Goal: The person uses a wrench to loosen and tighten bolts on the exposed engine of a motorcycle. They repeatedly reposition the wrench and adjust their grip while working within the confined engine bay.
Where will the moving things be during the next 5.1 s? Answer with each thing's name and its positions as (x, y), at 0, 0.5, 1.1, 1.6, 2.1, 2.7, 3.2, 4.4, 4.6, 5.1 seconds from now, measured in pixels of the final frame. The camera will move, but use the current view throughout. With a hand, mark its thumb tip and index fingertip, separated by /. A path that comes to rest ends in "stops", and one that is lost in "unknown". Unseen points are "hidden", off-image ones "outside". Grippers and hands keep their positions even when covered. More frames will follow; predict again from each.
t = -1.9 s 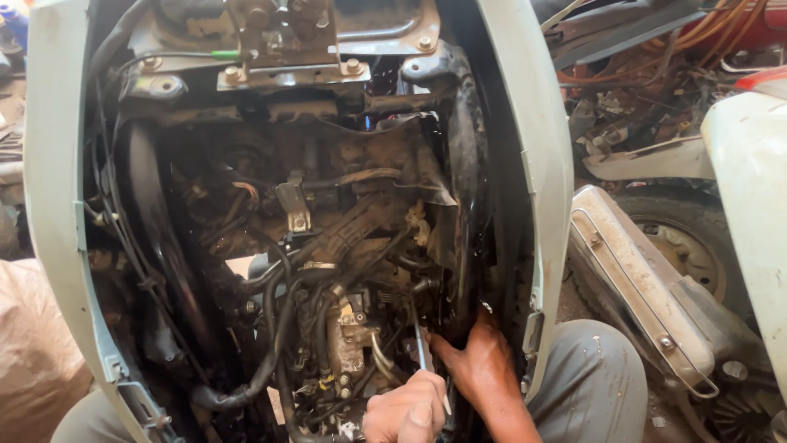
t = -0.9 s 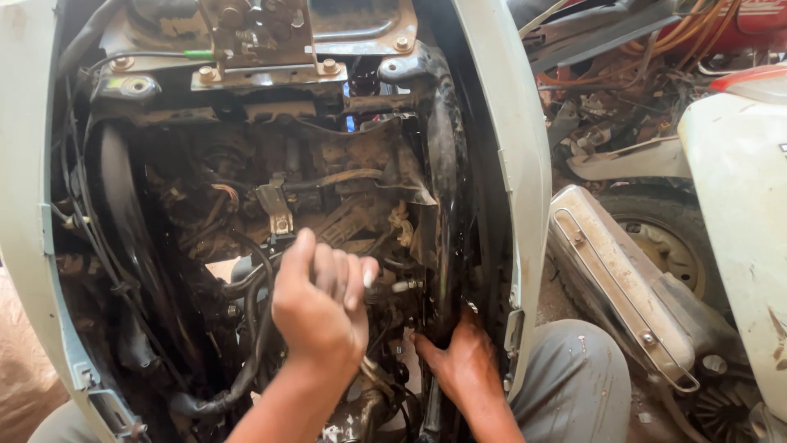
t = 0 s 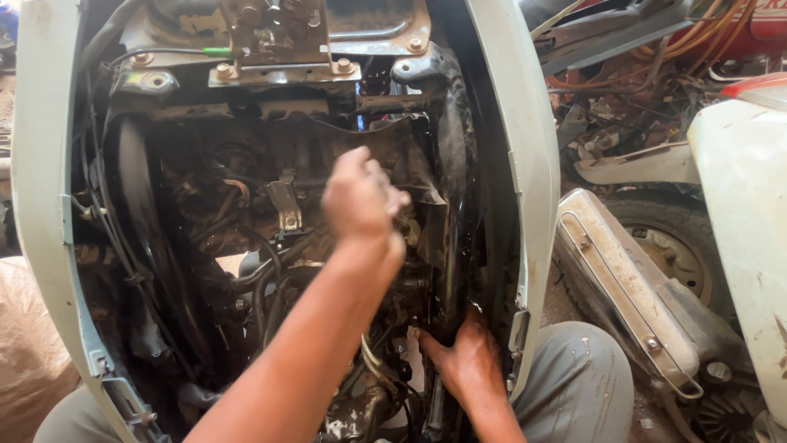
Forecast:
offset ring spanner: (393, 269) (406, 335) (357, 299) (401, 246) (408, 347) (353, 331) (372, 233) (396, 220) (385, 227) (384, 230)
left hand: (355, 147)/(359, 183) (397, 383)/(405, 416) (311, 252)/(331, 311) (373, 188)/(376, 239) (402, 372)/(414, 389) (301, 294)/(333, 352) (329, 159)/(329, 204) (378, 127)/(374, 169) (356, 131)/(352, 176) (347, 146)/(346, 179)

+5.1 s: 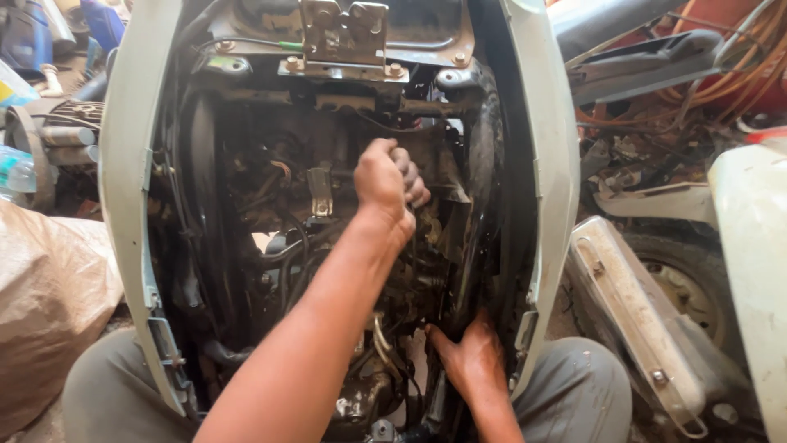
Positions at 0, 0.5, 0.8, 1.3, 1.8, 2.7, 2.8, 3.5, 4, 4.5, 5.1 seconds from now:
offset ring spanner: (409, 215) (410, 219) (414, 221) (415, 208) (418, 207) hidden hidden (415, 277) (414, 304) (399, 307) (380, 311)
left hand: (386, 134)/(382, 163) (390, 135)/(386, 173) (396, 137)/(393, 173) (394, 147)/(395, 190) (396, 147)/(396, 190) (398, 169)/(403, 216) (397, 179)/(402, 228) (391, 235)/(401, 288) (390, 263)/(399, 315) (391, 292)/(405, 333) (351, 266)/(363, 324)
right hand: (430, 324)/(478, 307) (429, 326)/(474, 314) (429, 326)/(473, 310) (430, 325)/(473, 312) (427, 323)/(466, 314) (427, 324)/(460, 317) (426, 327)/(461, 316) (425, 329)/(459, 315) (425, 331)/(463, 312) (425, 326)/(461, 315) (455, 313)/(476, 321)

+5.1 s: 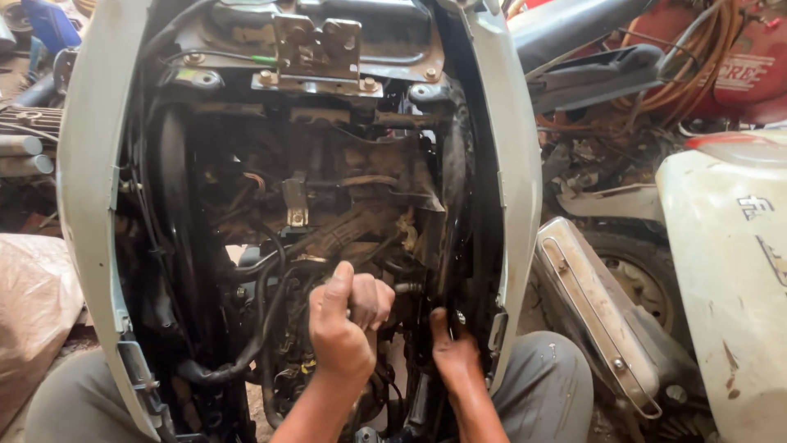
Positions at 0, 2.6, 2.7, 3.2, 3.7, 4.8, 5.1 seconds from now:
offset ring spanner: (365, 308) (323, 418) (327, 414) (348, 395) (349, 402) (368, 404) (353, 404)
open-end wrench: (460, 320) (326, 382) (325, 380) (342, 342) (341, 354) (363, 350) (342, 356)
pale green scooter side panel: (89, 166) (89, 166) (89, 166) (124, 212) (124, 222) (109, 212) (89, 207)
left hand: (336, 266)/(349, 321) (315, 427)/outside (275, 396)/(268, 406) (232, 409)/(178, 388) (247, 435)/(192, 392) outside/(204, 412) outside/(187, 420)
right hand: (434, 310)/(453, 316) (320, 436)/outside (323, 438)/(325, 433) (334, 398)/(342, 389) (335, 404)/(343, 395) (364, 403)/(368, 397) (348, 405)/(354, 404)

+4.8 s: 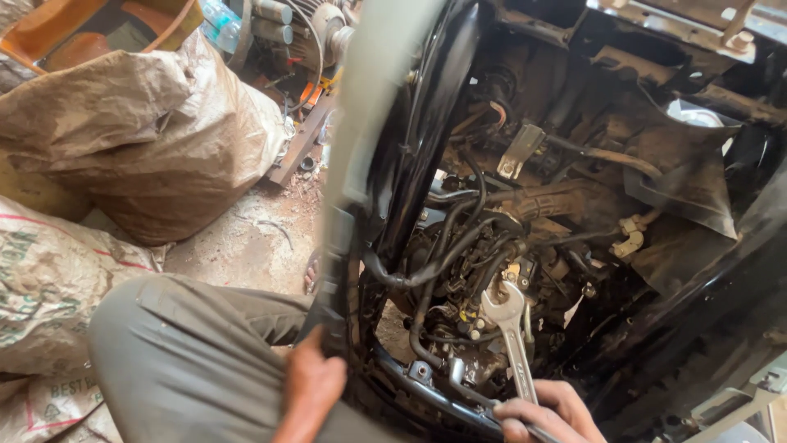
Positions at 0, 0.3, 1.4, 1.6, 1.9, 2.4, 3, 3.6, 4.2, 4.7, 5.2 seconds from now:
offset ring spanner: (504, 415) (499, 410) (521, 414) (539, 419) (524, 384) (499, 326) (424, 324) (545, 354) (501, 314) (427, 268) (461, 332)
open-end wrench: (518, 357) (502, 355) (526, 346) (524, 353) (480, 370) (352, 288) (409, 289) (504, 322) (466, 298) (413, 279) (418, 258)
pale green scooter side panel: (363, 111) (353, 100) (366, 88) stops
left hand: (329, 357)/(334, 323) (317, 352)/(319, 322) (323, 346)/(277, 298) (384, 364)/(378, 330) (486, 397)/(492, 381) (364, 307)/(361, 285) (406, 355)/(392, 299) (407, 232)/(387, 217) (403, 237)/(391, 225) (420, 283)/(396, 252) (417, 244)/(415, 236)
right hand: (502, 412)/(504, 406) (496, 409)/(498, 409) (529, 412)/(522, 406) (542, 419)/(520, 411) (501, 424)/(493, 412) (483, 335)/(452, 341) (416, 332)/(411, 316) (523, 358)/(524, 334) (484, 334)/(485, 300) (409, 283)/(428, 253) (437, 339)/(461, 291)

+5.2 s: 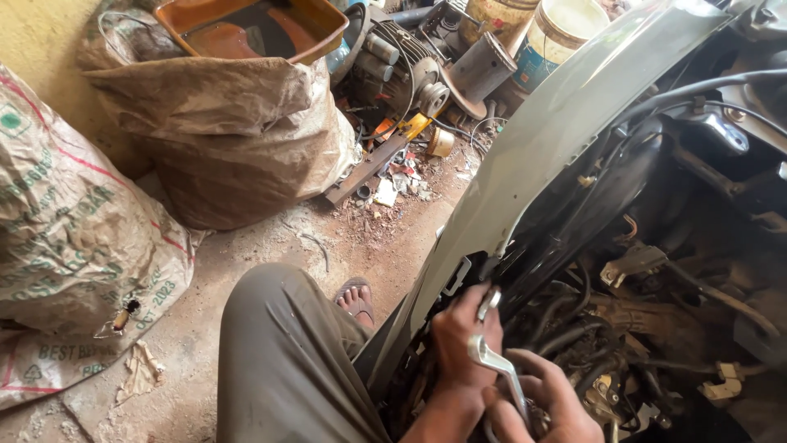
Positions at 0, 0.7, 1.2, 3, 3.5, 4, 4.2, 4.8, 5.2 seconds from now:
offset ring spanner: (514, 391) (561, 416) (575, 438) hidden hidden (518, 417) (515, 400) (566, 412) (622, 281)
open-end wrench: (487, 308) (488, 262) (456, 248) hidden (391, 213) (419, 234) (438, 229) (444, 223) (447, 221)
left hand: (491, 295)/(488, 286) (519, 251)/(476, 242) (492, 235)/(470, 236) unknown
right hand: (489, 392)/(519, 351) (545, 414)/(552, 394) (579, 428)/(554, 406) unknown

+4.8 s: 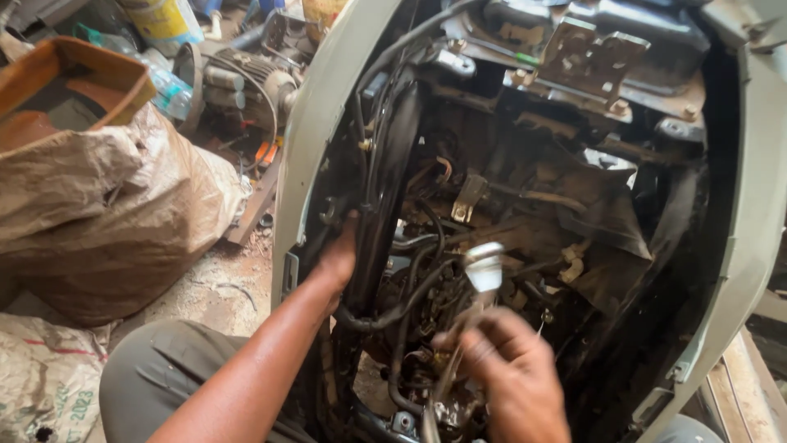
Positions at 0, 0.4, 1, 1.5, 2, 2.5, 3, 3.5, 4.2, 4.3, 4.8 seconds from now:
offset ring spanner: (457, 345) (465, 208) (431, 190) (424, 194) (441, 241) (443, 187) (456, 198) (446, 232) (417, 304) (428, 276) (407, 325)
open-end wrench: (331, 221) (334, 218) (339, 216) (345, 216) stops
left hand: (351, 214)/(368, 237) (355, 215)/(365, 236) (357, 212)/(362, 238) (364, 213)/(362, 235) (362, 211)/(362, 235) (364, 211)/(361, 232) (365, 212)/(360, 235) (363, 213)/(363, 238) (361, 212)/(392, 234) stops
right hand: (468, 322)/(454, 321) (464, 198)/(469, 193) (427, 188)/(438, 171) (420, 191)/(435, 166) (433, 236)/(438, 233) (444, 180)/(448, 176) (457, 181)/(466, 172) (441, 223)/(444, 224) (399, 289)/(395, 295) (412, 267)/(417, 266) (391, 312)/(392, 309)

